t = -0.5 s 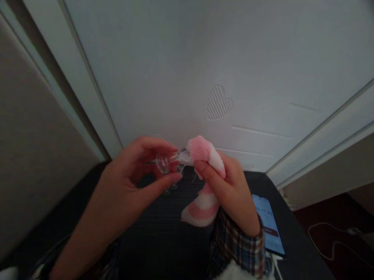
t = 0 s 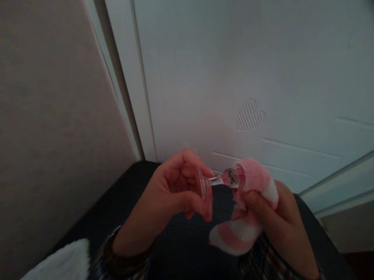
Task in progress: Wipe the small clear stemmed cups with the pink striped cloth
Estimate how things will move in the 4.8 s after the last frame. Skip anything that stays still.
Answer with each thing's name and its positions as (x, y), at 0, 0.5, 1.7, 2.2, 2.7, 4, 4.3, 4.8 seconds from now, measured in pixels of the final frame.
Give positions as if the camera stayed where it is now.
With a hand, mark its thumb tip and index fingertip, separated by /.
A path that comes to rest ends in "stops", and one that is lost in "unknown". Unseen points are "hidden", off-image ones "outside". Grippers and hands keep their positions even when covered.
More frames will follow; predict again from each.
small clear stemmed cup: (226, 179) (223, 177) (223, 166) (218, 167) (210, 170) (211, 181) (222, 167) (217, 157)
pink and white striped cloth: (245, 208) (244, 207) (242, 203) (240, 205) (235, 209) (225, 219) (229, 210) (214, 206)
left hand: (224, 206)/(211, 183) (204, 178)/(208, 187) (220, 179)/(215, 172) (212, 168)/(208, 185) (203, 164)/(194, 187) (214, 173)/(201, 192) (228, 194)/(214, 169) (230, 189)/(227, 170)
right hand: (235, 187)/(241, 211) (231, 185)/(237, 210) (239, 171)/(238, 190) (237, 171)/(235, 197) (231, 179)/(229, 205) (221, 194)/(219, 178) (232, 178)/(235, 166) (218, 174)/(229, 167)

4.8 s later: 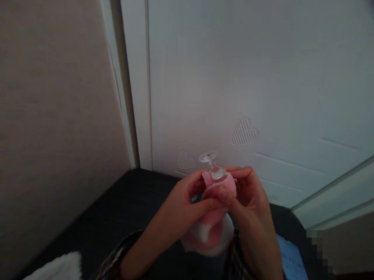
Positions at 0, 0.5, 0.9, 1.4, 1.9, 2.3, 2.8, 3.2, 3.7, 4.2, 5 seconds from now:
small clear stemmed cup: (216, 170) (208, 186) (235, 189) (235, 189) (225, 188) (226, 186) (212, 187) (207, 187) (233, 185) (251, 187) (254, 188)
pink and white striped cloth: (212, 218) (196, 221) (194, 216) (201, 221) (193, 223) (193, 217) (198, 215) (197, 203) (197, 219) (190, 256) (191, 265)
left hand: (226, 202)/(224, 182) (213, 196)/(215, 193) (207, 198)/(218, 184) (210, 199)/(223, 176) (215, 197)/(219, 180) (220, 196)/(218, 179) (222, 192)/(215, 188) (214, 192)/(208, 198) (218, 200)/(222, 199) (204, 217)/(212, 197) (209, 232)/(210, 220)
right hand: (216, 187)/(226, 180) (205, 193)/(211, 174) (233, 184)/(241, 186) (231, 187)/(240, 188) (238, 188)/(236, 180) (235, 196)/(239, 182) (216, 198)/(228, 185) (219, 199)/(232, 176) (237, 185)/(248, 167) (259, 177)/(262, 169) (267, 178)/(267, 172)

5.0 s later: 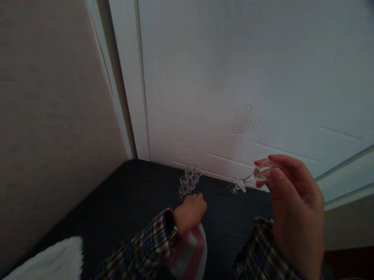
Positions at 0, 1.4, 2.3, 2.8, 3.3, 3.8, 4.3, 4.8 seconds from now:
small clear stemmed cup: (256, 177) (227, 167) (202, 148) (216, 158) (223, 166) (214, 154) (227, 167) (216, 157)
pink and white striped cloth: (190, 250) (213, 188) (190, 163) (190, 164) (205, 161) (204, 160) (205, 159) (201, 161)
left hand: (208, 220)/(208, 209) (212, 170)/(212, 166) (193, 155)/(189, 149) (201, 165)/(190, 152) (208, 173)/(200, 151) (206, 165)/(196, 152) (216, 181)/(203, 159) (209, 170)/(201, 151)
right hand: (270, 166)/(270, 161) (230, 173)/(234, 157) (210, 183)/(212, 206) (214, 180)/(205, 165) (240, 169)/(240, 154) (241, 174)/(241, 162) (227, 183)/(239, 155) (231, 177)/(241, 174)

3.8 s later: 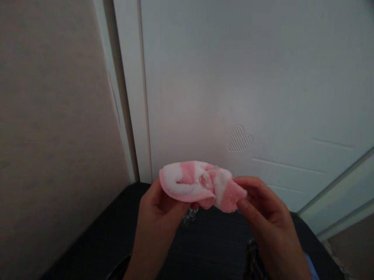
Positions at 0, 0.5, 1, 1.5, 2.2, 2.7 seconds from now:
small clear stemmed cup: (209, 178) (221, 191) (211, 182) (227, 203) (221, 201) (217, 184)
pink and white striped cloth: (200, 185) (200, 185) (198, 187) (211, 193) (200, 190) (207, 194)
left hand: (203, 190)/(193, 178) (212, 205)/(199, 185) (205, 195)/(197, 177) (215, 214)/(214, 199) (203, 195)/(199, 184) (207, 188)/(200, 181)
right hand: (234, 196)/(232, 185) (221, 207)/(230, 179) (225, 201)/(234, 196) (252, 189)/(258, 189) (235, 196)/(237, 197) (236, 196)/(243, 190)

